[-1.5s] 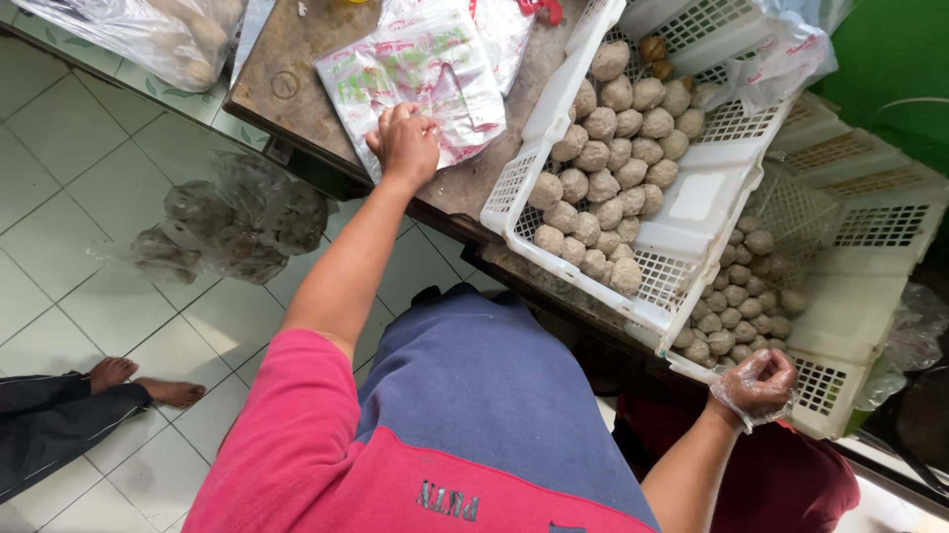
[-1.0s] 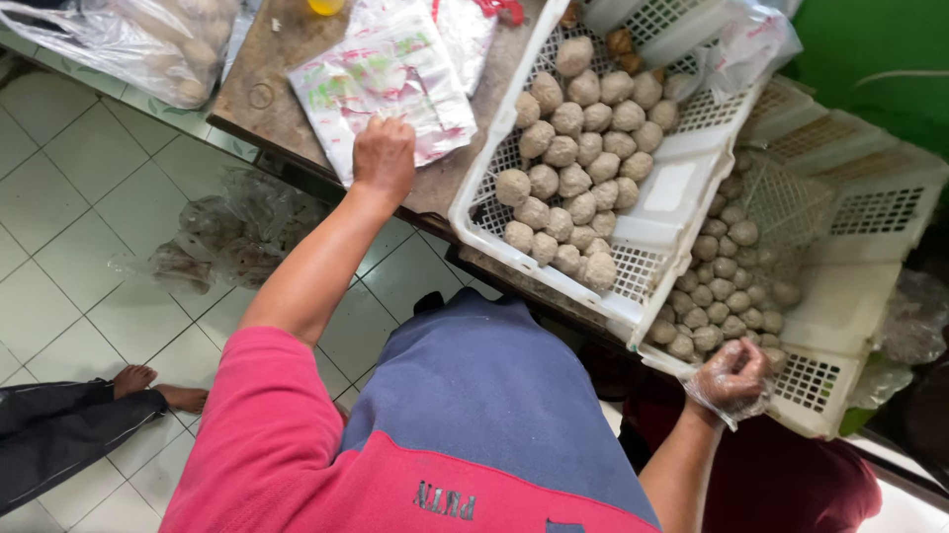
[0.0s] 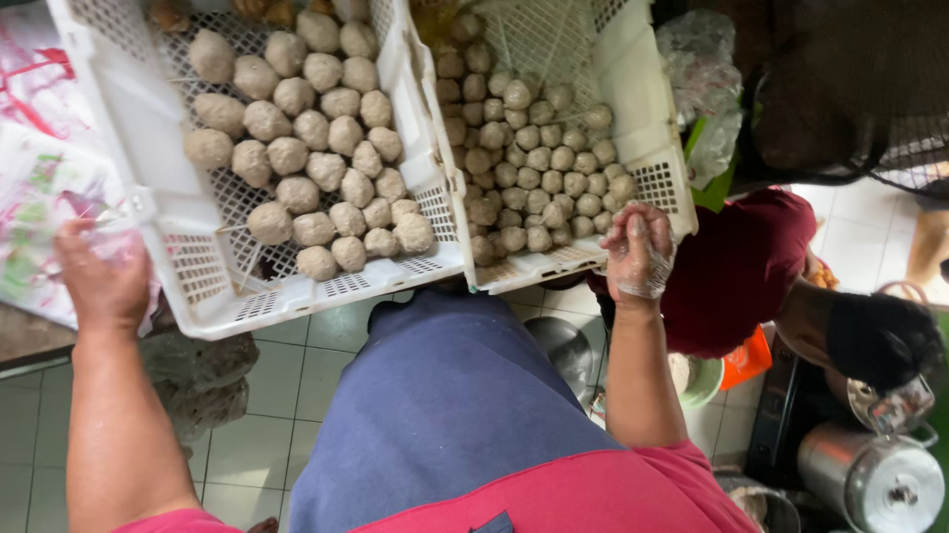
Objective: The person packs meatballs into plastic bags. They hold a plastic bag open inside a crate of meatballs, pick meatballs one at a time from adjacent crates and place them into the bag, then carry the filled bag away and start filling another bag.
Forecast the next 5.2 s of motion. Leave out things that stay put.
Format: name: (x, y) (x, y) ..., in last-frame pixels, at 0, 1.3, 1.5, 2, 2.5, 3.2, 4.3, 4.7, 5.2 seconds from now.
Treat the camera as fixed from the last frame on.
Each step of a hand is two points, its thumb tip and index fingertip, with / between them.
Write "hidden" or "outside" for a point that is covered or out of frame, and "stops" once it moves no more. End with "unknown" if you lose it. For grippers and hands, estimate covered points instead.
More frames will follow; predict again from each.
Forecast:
clear plastic bag with red print: (62, 222) (130, 279) (103, 273) outside (131, 430) (390, 272) (314, 224) (380, 255) (339, 260)
left hand: (126, 246)/(90, 230) (57, 311)/(52, 292) (55, 327)/(67, 317) outside (263, 469)/(267, 441) (269, 365)/(338, 285) (388, 226)/(383, 242) (278, 277)/(238, 274) (282, 274)/(275, 232)
right hand: (643, 222)/(642, 212) (171, 275)/(179, 269) (137, 271)/(141, 255) (150, 259)/(155, 236) (260, 387)/(221, 353) (491, 240)/(493, 221) (396, 234)/(394, 231) (494, 192)/(475, 197) (482, 160)/(481, 111)

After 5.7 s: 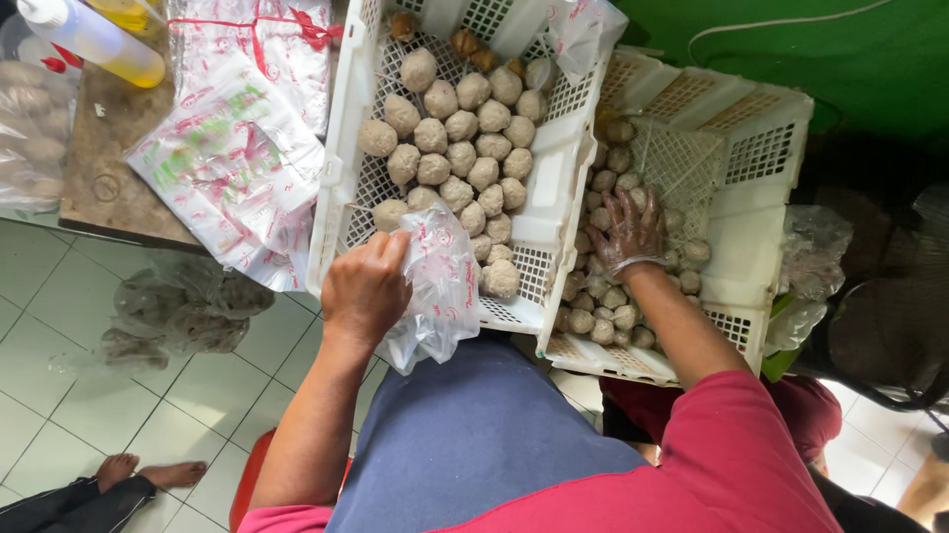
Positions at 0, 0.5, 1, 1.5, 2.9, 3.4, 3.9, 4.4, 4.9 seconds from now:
left hand: (399, 271)/(400, 247) (397, 271)/(400, 248) (391, 277)/(395, 245) (385, 279)/(385, 255) (380, 284)/(378, 252) (380, 287)/(382, 254) (377, 283)/(380, 252) (380, 280)/(385, 247) (371, 285)/(375, 253)
right hand: (588, 224)/(606, 185) (619, 211)/(645, 188) (603, 242)/(617, 215) (596, 261)/(609, 244) (696, 164)/(684, 154) (663, 208)/(680, 187) (623, 177)/(622, 155) (621, 180)/(619, 159) (674, 171)/(671, 163)

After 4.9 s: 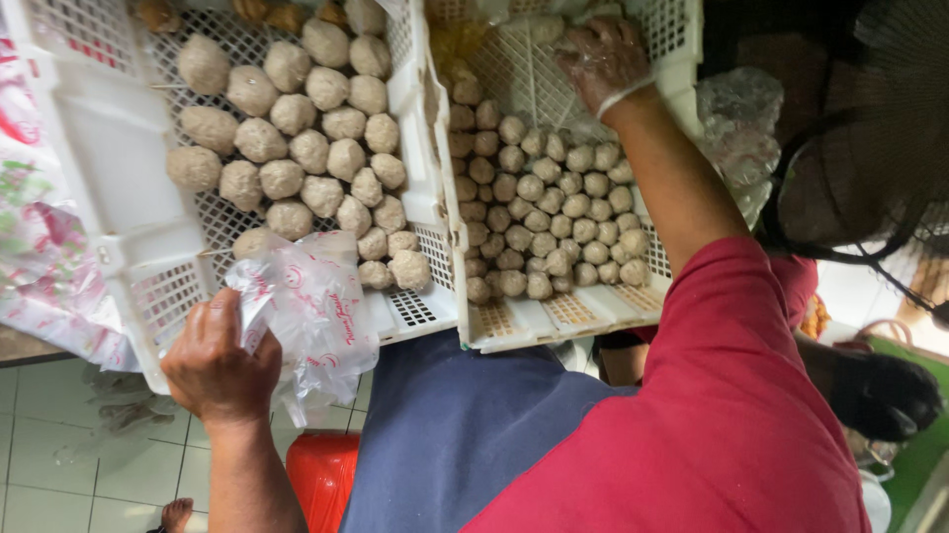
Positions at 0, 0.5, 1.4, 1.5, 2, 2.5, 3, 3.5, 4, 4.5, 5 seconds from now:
right hand: (570, 63)/(564, 54) (611, 126)/(601, 116) (575, 129)/(559, 105) (575, 126)/(550, 103) (520, 112)/(517, 83) (486, 112)/(465, 79) (492, 153)/(470, 109) (515, 113)/(502, 91) (544, 150)/(517, 138) (551, 159)/(524, 125) (542, 180)/(517, 160)

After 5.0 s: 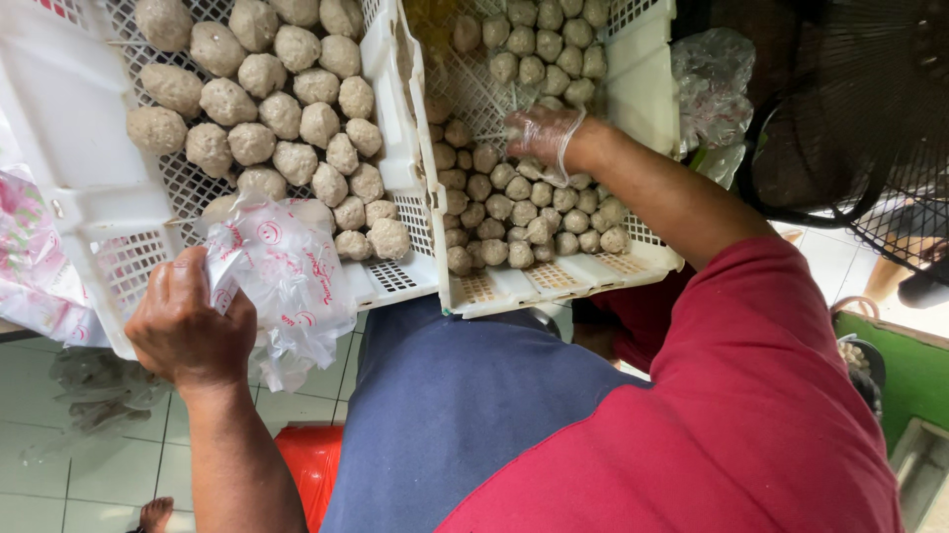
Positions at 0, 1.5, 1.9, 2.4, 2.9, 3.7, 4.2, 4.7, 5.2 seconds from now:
clear plastic bag with red print: (285, 281) (258, 297) (244, 301) (243, 300) (239, 300) stops
left hand: (218, 293)/(204, 261) (151, 300)/(144, 298) (130, 296)/(120, 291) (146, 292)/(150, 288) (145, 291)/(148, 286) (146, 290)/(144, 287) (143, 290)/(142, 283) stops
right hand: (523, 151)/(497, 131) (574, 160)/(594, 115) (583, 168)/(583, 137) (550, 148)/(562, 117) (546, 151)/(549, 131) (564, 206)/(523, 182) (530, 102)/(543, 57) (520, 161)/(492, 140) (477, 108)/(460, 83)

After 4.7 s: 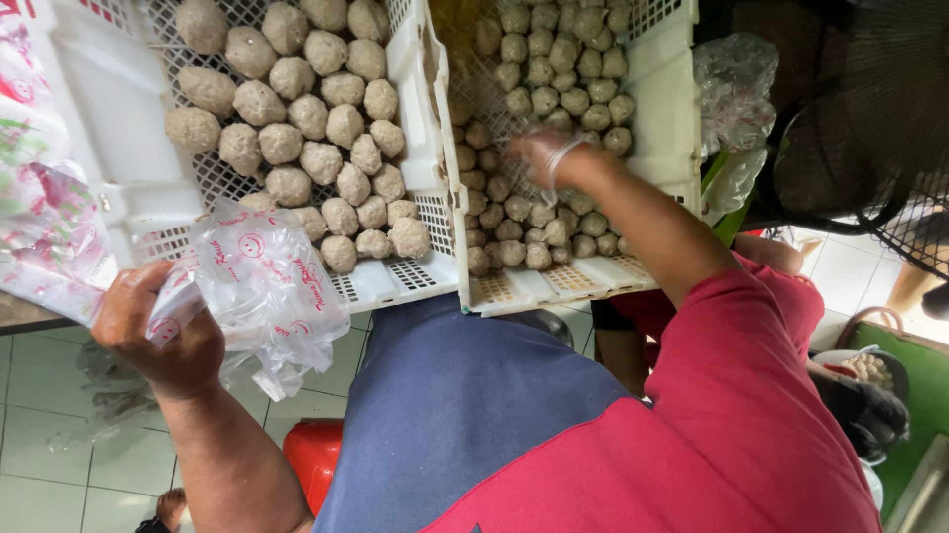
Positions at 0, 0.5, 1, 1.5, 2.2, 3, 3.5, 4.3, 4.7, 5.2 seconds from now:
right hand: (538, 164)/(511, 143) (498, 111)/(482, 87) (463, 117)/(454, 91) (457, 158)/(447, 132) (479, 147)/(472, 125) (486, 193)/(462, 164) (500, 81)/(509, 34) (513, 215)/(491, 211) (529, 79)/(535, 43) (550, 209)/(526, 192)

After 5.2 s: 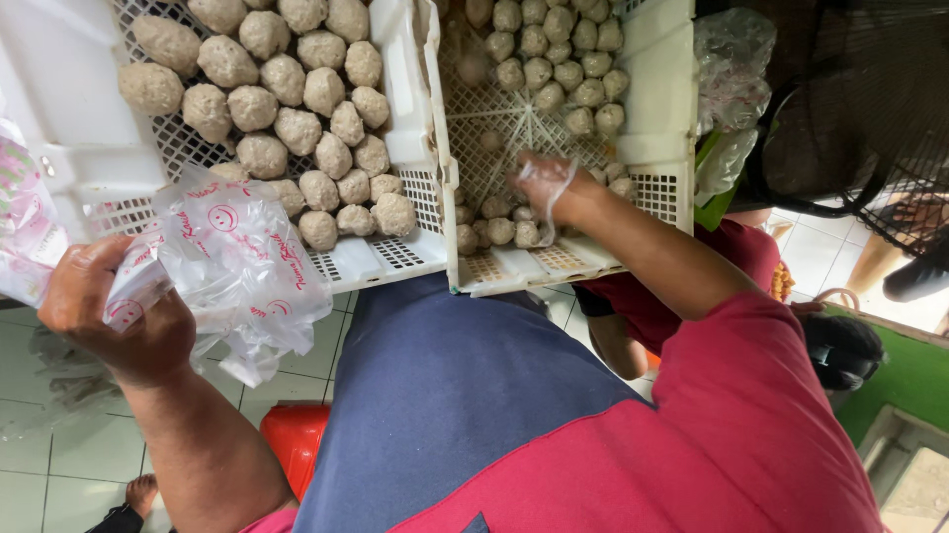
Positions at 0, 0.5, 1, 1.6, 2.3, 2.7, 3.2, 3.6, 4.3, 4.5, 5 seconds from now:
left hand: (142, 271)/(143, 257) (141, 259)/(139, 254) (142, 256)/(116, 251) (141, 251)/(121, 253) (139, 260)/(139, 251) (143, 260)/(139, 246) (147, 260)/(141, 249) (143, 255)/(137, 243) (146, 255)/(144, 249) (140, 260)/(127, 253) (139, 258)/(130, 256)
right hand: (538, 187)/(514, 169) (516, 107)/(520, 71) (539, 178)/(524, 157) (546, 223)/(530, 191) (497, 224)/(481, 181) (531, 234)/(517, 212) (485, 161)/(491, 132) (483, 263)/(432, 236) (513, 108)/(509, 78) (562, 138)/(561, 111) (565, 196)/(571, 181)

